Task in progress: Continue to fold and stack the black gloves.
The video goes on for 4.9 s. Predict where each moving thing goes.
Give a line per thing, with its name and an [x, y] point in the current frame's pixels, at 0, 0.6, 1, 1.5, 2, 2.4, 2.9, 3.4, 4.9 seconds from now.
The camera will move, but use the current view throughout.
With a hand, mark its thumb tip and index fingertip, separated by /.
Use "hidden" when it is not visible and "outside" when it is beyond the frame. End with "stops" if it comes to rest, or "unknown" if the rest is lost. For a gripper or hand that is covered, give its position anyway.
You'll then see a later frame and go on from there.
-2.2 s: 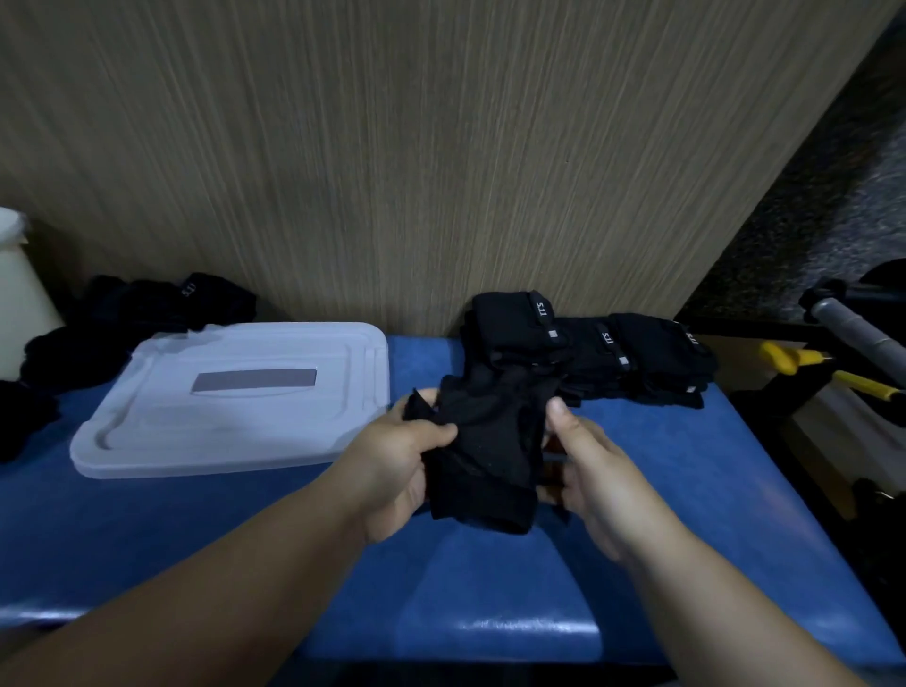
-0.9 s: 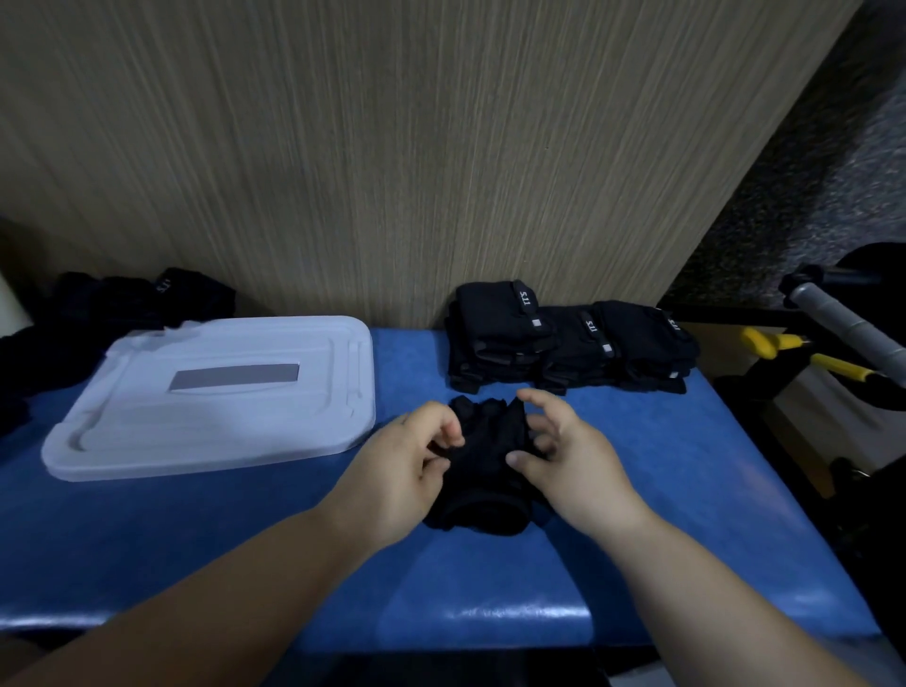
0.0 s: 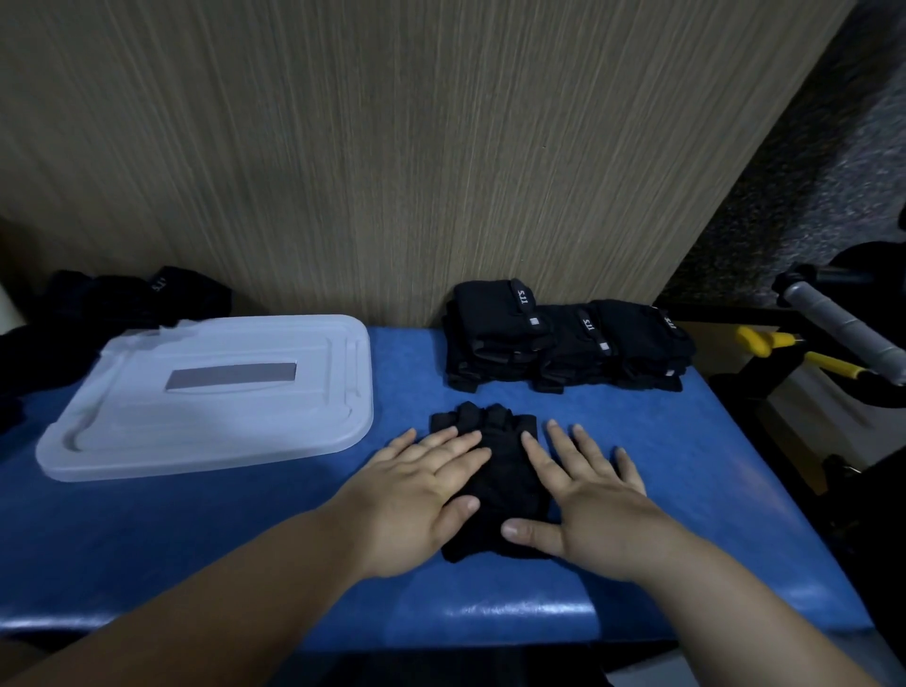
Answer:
black fingerless glove: [495, 479] [547, 476] [589, 469] [598, 452] stops
black fingerless glove: [190, 293] [190, 293] [190, 293] [190, 293] [190, 293] [190, 293] [190, 293] [176, 305] [434, 409]
left hand: [476, 491]/[492, 436] [538, 494]/[538, 428] [587, 480]/[571, 417] [587, 481]/[571, 412] [387, 429]/[376, 399] [181, 369]/[168, 348] [143, 346]/[129, 319] [143, 340]/[130, 315] [412, 397]/[423, 400]
right hand: [501, 523]/[524, 427] [568, 442]/[562, 404] [603, 446]/[597, 401] [598, 462]/[599, 409] [446, 435]/[429, 421] [272, 368]/[259, 361] [189, 306]/[209, 273] [199, 309]/[197, 308] [455, 409]/[453, 408]

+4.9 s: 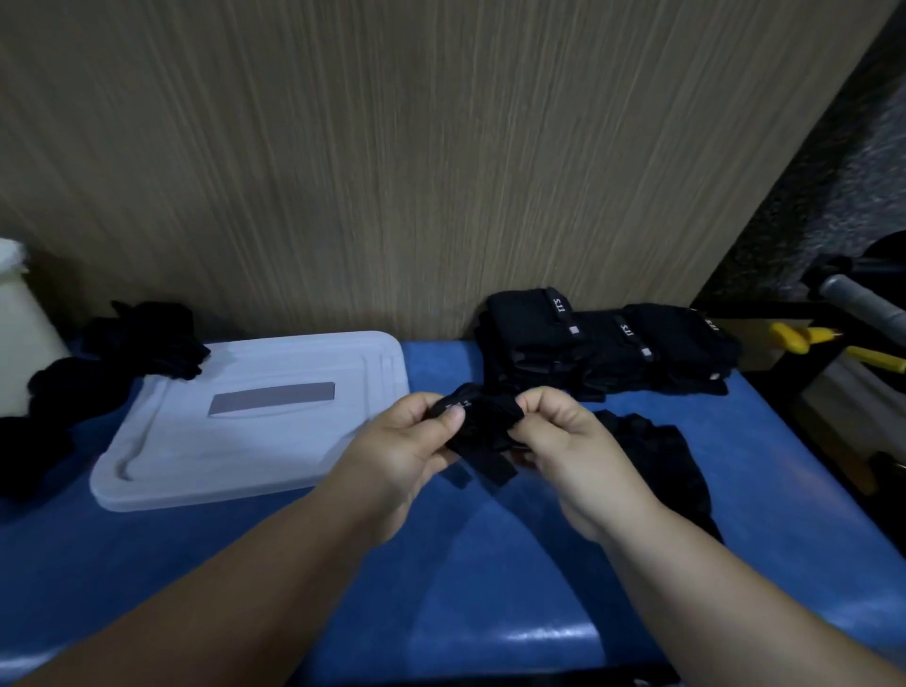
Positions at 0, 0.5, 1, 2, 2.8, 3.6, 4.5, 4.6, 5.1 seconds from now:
black fingerless glove: [481, 425] [473, 437] [469, 440] [483, 454] [489, 497] [499, 484] [479, 425] [493, 424] [509, 449]
left hand: [458, 414]/[469, 417] [451, 413]/[465, 415] [446, 404]/[459, 400] [447, 386]/[462, 387] [461, 407]/[494, 431] [468, 408]/[467, 418] [475, 405]/[473, 378] [502, 447]/[506, 411] [478, 408]/[481, 427]
right hand: [504, 425]/[502, 424] [499, 458]/[473, 400] [531, 456]/[494, 396] [530, 434]/[546, 441] [519, 433]/[518, 424] [503, 464]/[488, 416] [535, 386]/[492, 456] [537, 379]/[477, 443] [519, 439]/[495, 394]

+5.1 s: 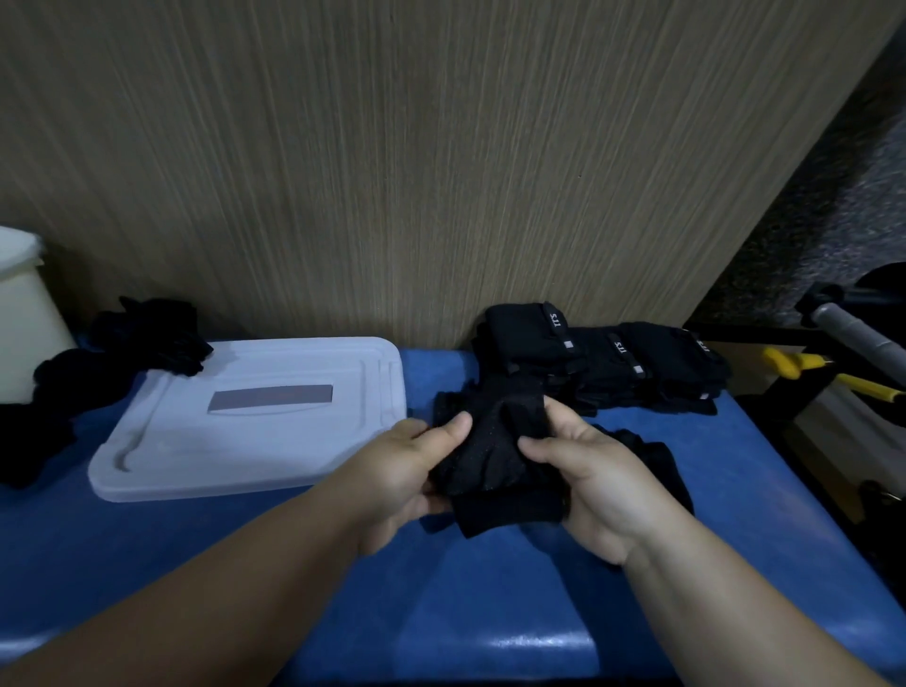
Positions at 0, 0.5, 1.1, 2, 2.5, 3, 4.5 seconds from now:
black fingerless glove: [654, 467] [654, 467] [654, 467] [635, 496] [529, 487] [520, 489] [510, 493]
black fingerless glove: [500, 456] [500, 508] [515, 505] [515, 505] [512, 556] [519, 556] [517, 564]
left hand: [472, 415]/[474, 434] [474, 472]/[449, 385] [500, 514]/[499, 449] [520, 529]/[544, 484] [458, 469]/[456, 493] [477, 465]/[451, 494] [474, 524]/[495, 452]
right hand: [510, 447]/[489, 403] [514, 480]/[529, 397] [500, 513]/[506, 448] [621, 465]/[619, 468] [571, 441]/[581, 449] [539, 457]/[549, 439] [545, 489]/[518, 446]

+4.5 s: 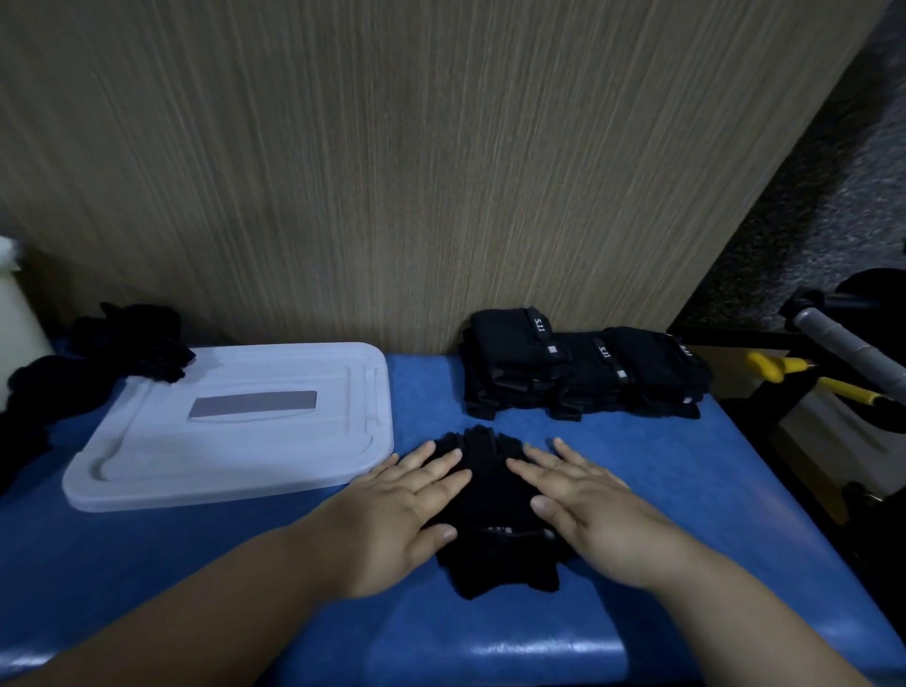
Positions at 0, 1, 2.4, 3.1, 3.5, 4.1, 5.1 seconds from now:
black fingerless glove: [493, 499] [510, 482] [484, 496] [498, 509] [490, 500] [562, 418] [571, 336]
black fingerless glove: [498, 569] [510, 490] hidden hidden hidden hidden hidden
left hand: [454, 530]/[478, 457] [464, 472]/[469, 485] [480, 507]/[499, 449] [453, 484]/[438, 427] [480, 482]/[430, 424] [549, 413]/[540, 387] [547, 351]/[533, 314]
right hand: [529, 494]/[502, 451] [515, 559]/[506, 477] [497, 495]/[481, 432] [520, 520]/[516, 456] [494, 524]/[514, 490] [573, 415]/[573, 413] [595, 317]/[618, 319]

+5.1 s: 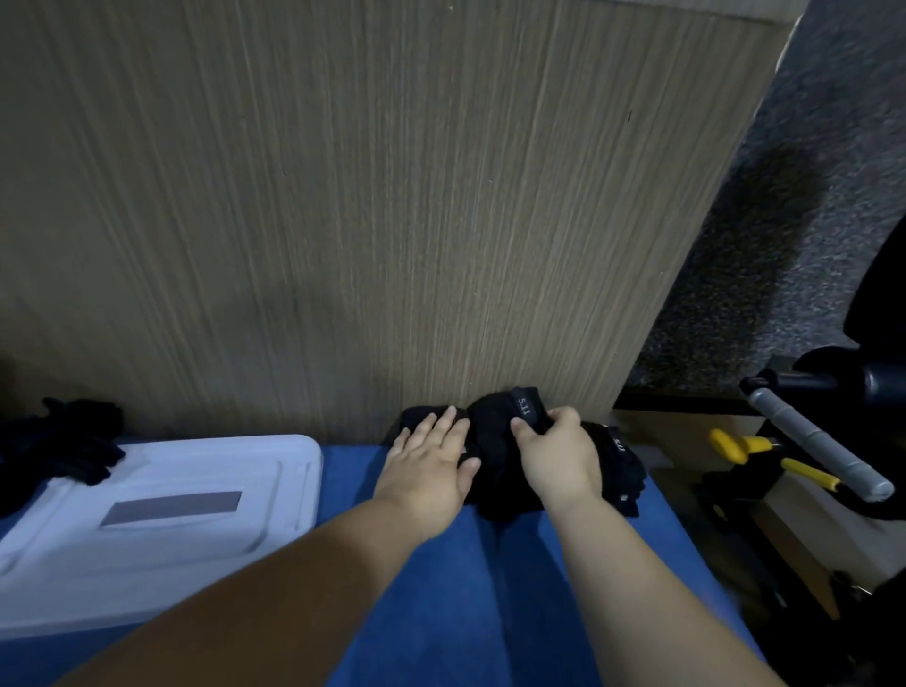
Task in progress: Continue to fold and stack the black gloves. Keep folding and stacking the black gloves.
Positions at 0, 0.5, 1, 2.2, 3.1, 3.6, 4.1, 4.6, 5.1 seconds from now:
black fingerless glove: [81, 452] [81, 452] [81, 452] [81, 452] [63, 447] [118, 489] [306, 575] [379, 616] [368, 624]
left hand: [473, 450]/[465, 409] [498, 450]/[488, 398] [507, 460]/[495, 410] [347, 443]/[345, 423] [10, 469]/outside [68, 488]/[74, 462] [285, 574]/[278, 549] [353, 580]/[354, 555] [363, 598]/[367, 560]
right hand: [521, 415]/[549, 414] [510, 421]/[501, 403] [512, 435]/[516, 414] [396, 453]/[388, 440] [54, 453]/[102, 407] [116, 494]/[121, 455] [290, 620]/[297, 548] [372, 605]/[384, 593] [377, 592]/[380, 609]

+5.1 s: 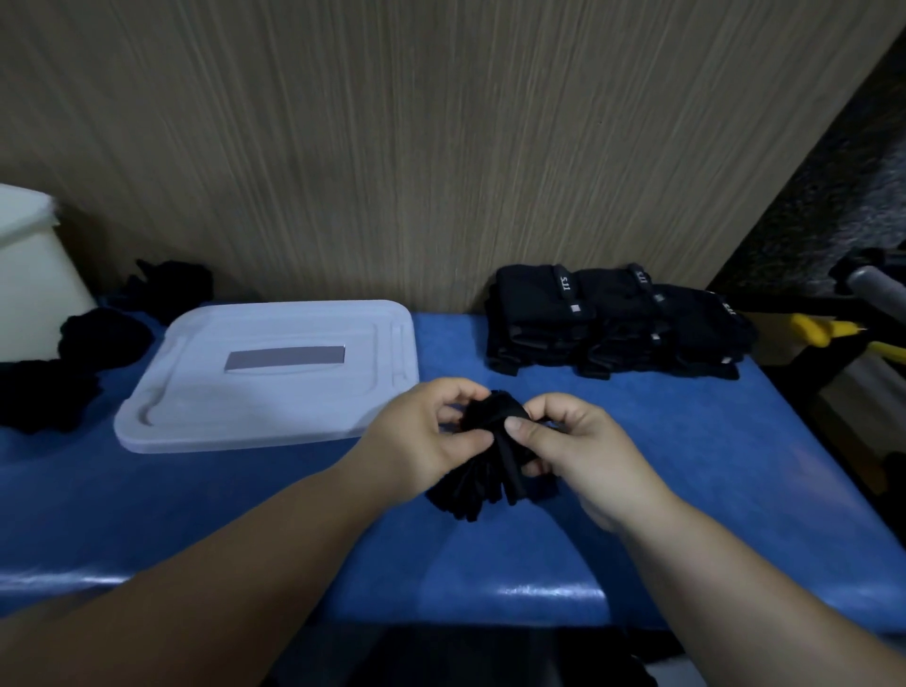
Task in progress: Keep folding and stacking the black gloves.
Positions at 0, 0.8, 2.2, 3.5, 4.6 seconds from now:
black fingerless glove: [490, 453] [498, 465] [534, 399] [529, 421] [543, 412]
left hand: [490, 428]/[495, 394] [485, 408]/[504, 414] [452, 405]/[459, 365] [501, 429]/[486, 422] [479, 427]/[491, 423]
right hand: [504, 423]/[513, 434] [512, 406]/[507, 413] [557, 390]/[554, 363] [535, 406]/[508, 399] [565, 380]/[550, 372]

